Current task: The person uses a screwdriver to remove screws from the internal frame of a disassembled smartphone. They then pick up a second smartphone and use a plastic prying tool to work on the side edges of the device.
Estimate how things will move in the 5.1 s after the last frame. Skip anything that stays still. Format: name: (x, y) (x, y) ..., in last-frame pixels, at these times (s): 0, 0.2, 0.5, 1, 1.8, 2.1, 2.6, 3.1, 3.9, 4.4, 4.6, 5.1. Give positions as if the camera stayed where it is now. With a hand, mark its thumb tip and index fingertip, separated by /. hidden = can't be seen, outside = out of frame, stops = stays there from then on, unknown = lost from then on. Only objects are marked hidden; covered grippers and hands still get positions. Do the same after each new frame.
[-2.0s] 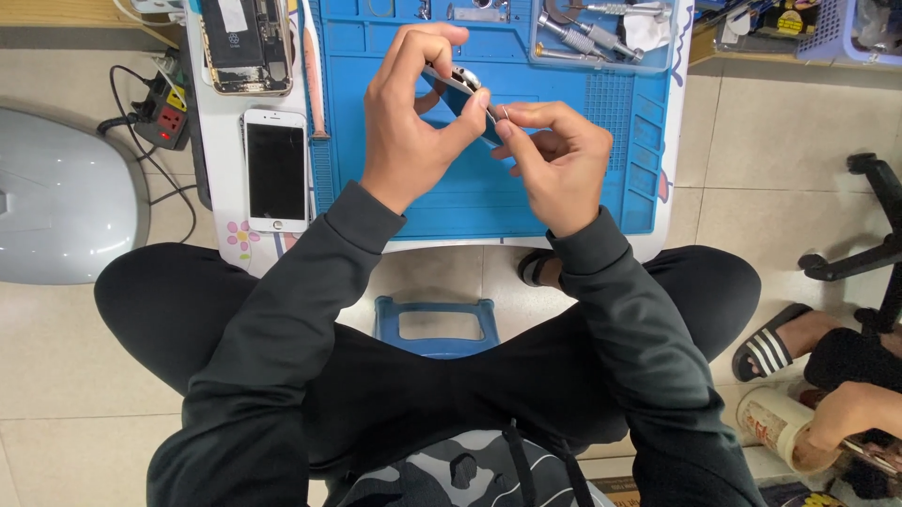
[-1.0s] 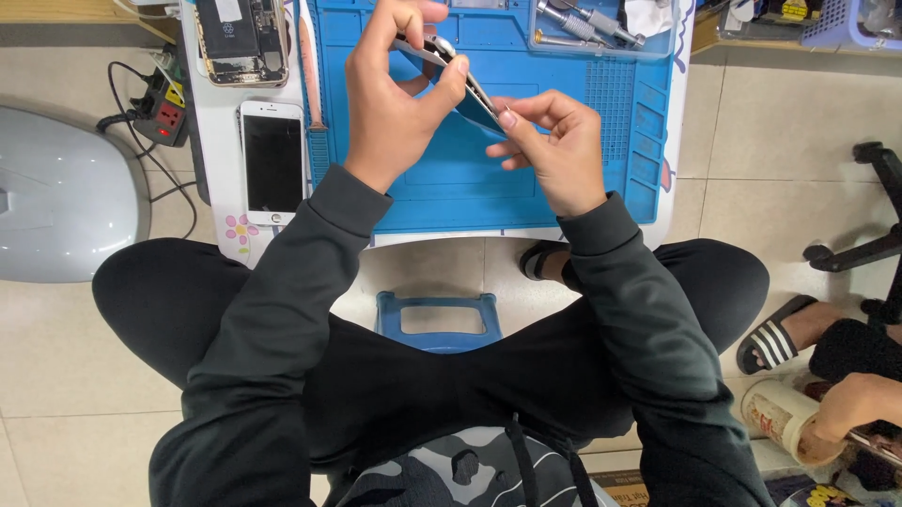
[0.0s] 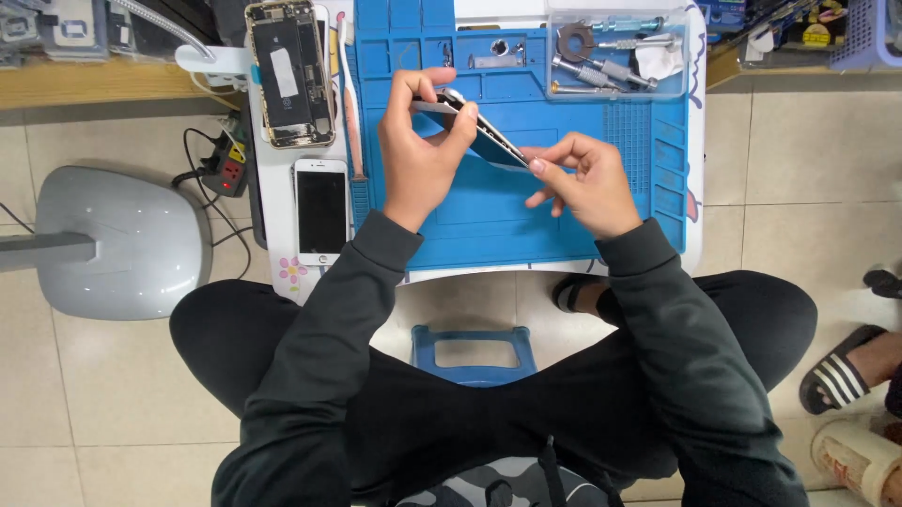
partly opened silver smartphone: (482, 135) (484, 131) (482, 141) (487, 138) (495, 131) (495, 138) (514, 151) (472, 131) (555, 169) (525, 153) (507, 143) (516, 140)
thin metal-handled prying tool: (550, 166) (555, 162) (546, 165) (556, 161) (564, 165) (565, 173) (588, 193) (572, 184) (594, 193) (574, 186) (567, 180) (544, 168)
left hand: (471, 104)/(438, 108) (473, 105)/(437, 109) (476, 111)/(439, 117) (484, 119)/(443, 119) (485, 111)/(443, 112) (494, 124)/(453, 120) (514, 143)/(470, 137) (508, 151)/(460, 113) (542, 212)/(569, 155) (501, 154)/(532, 131) (501, 157)/(526, 123) (546, 172)/(552, 139)
right hand: (531, 160)/(545, 168) (532, 158)/(544, 165) (531, 157)/(544, 164) (538, 163)/(554, 169) (548, 162)/(561, 171) (546, 170)/(561, 180) (555, 200)/(563, 179) (557, 164)/(544, 158) (560, 185)/(583, 131) (547, 171)/(537, 149) (550, 170)/(524, 147) (551, 176)/(523, 150)

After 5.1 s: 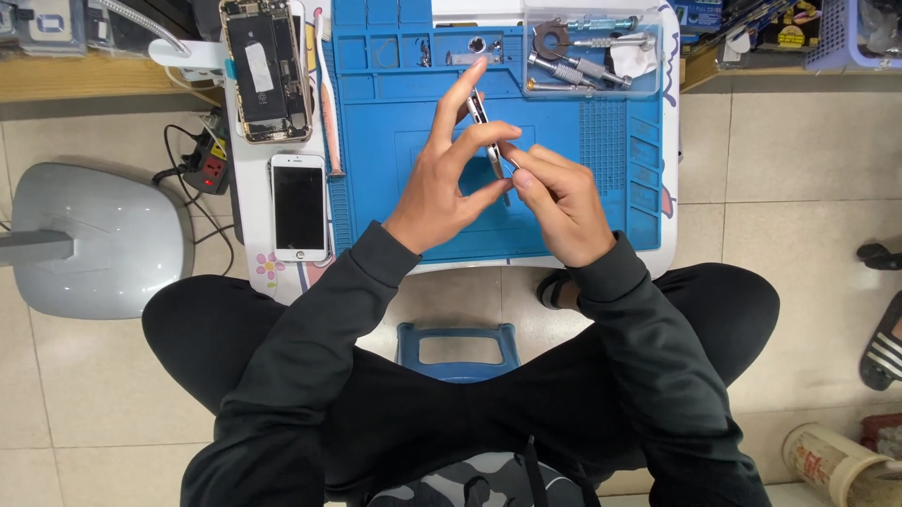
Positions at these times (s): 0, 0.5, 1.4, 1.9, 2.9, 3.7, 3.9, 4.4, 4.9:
thin metal-handled prying tool: (514, 166) (511, 168) (515, 174) (518, 177) (526, 181) (535, 191) (531, 201) (534, 187) (539, 200)
left hand: (517, 170)/(520, 137) (516, 168)/(524, 131) (502, 165)/(493, 134) (504, 163)/(478, 128) (502, 169)/(476, 133) (503, 171)/(484, 138) (503, 169)/(483, 134) (512, 174)/(495, 144) (511, 173)/(498, 138)
right hand: (520, 173)/(495, 148) (514, 175)/(491, 162) (500, 178)/(511, 190) (500, 173)/(497, 175) (503, 181)/(497, 174) (510, 180)/(500, 174) (506, 180)/(499, 172) (509, 189)/(507, 183) (510, 189)/(507, 182)

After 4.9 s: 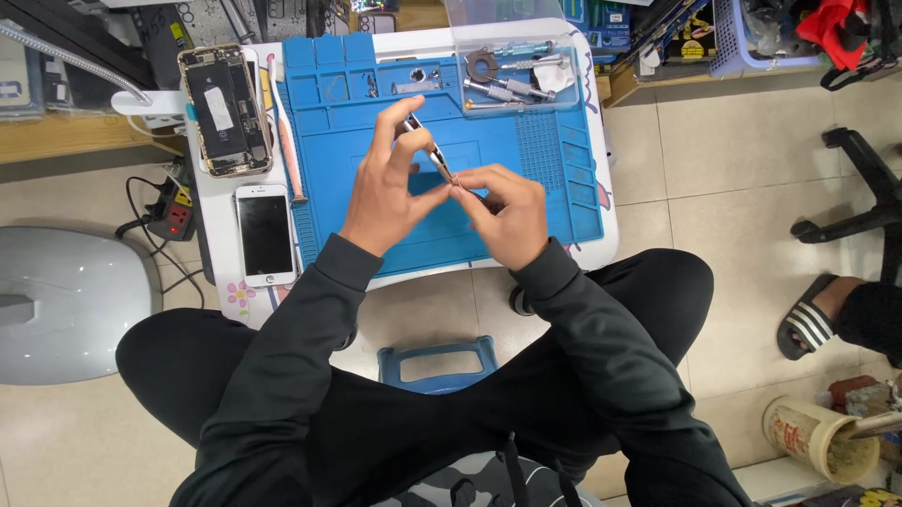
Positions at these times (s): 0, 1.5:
left hand: (455, 175)/(437, 143) (434, 160)/(425, 136)

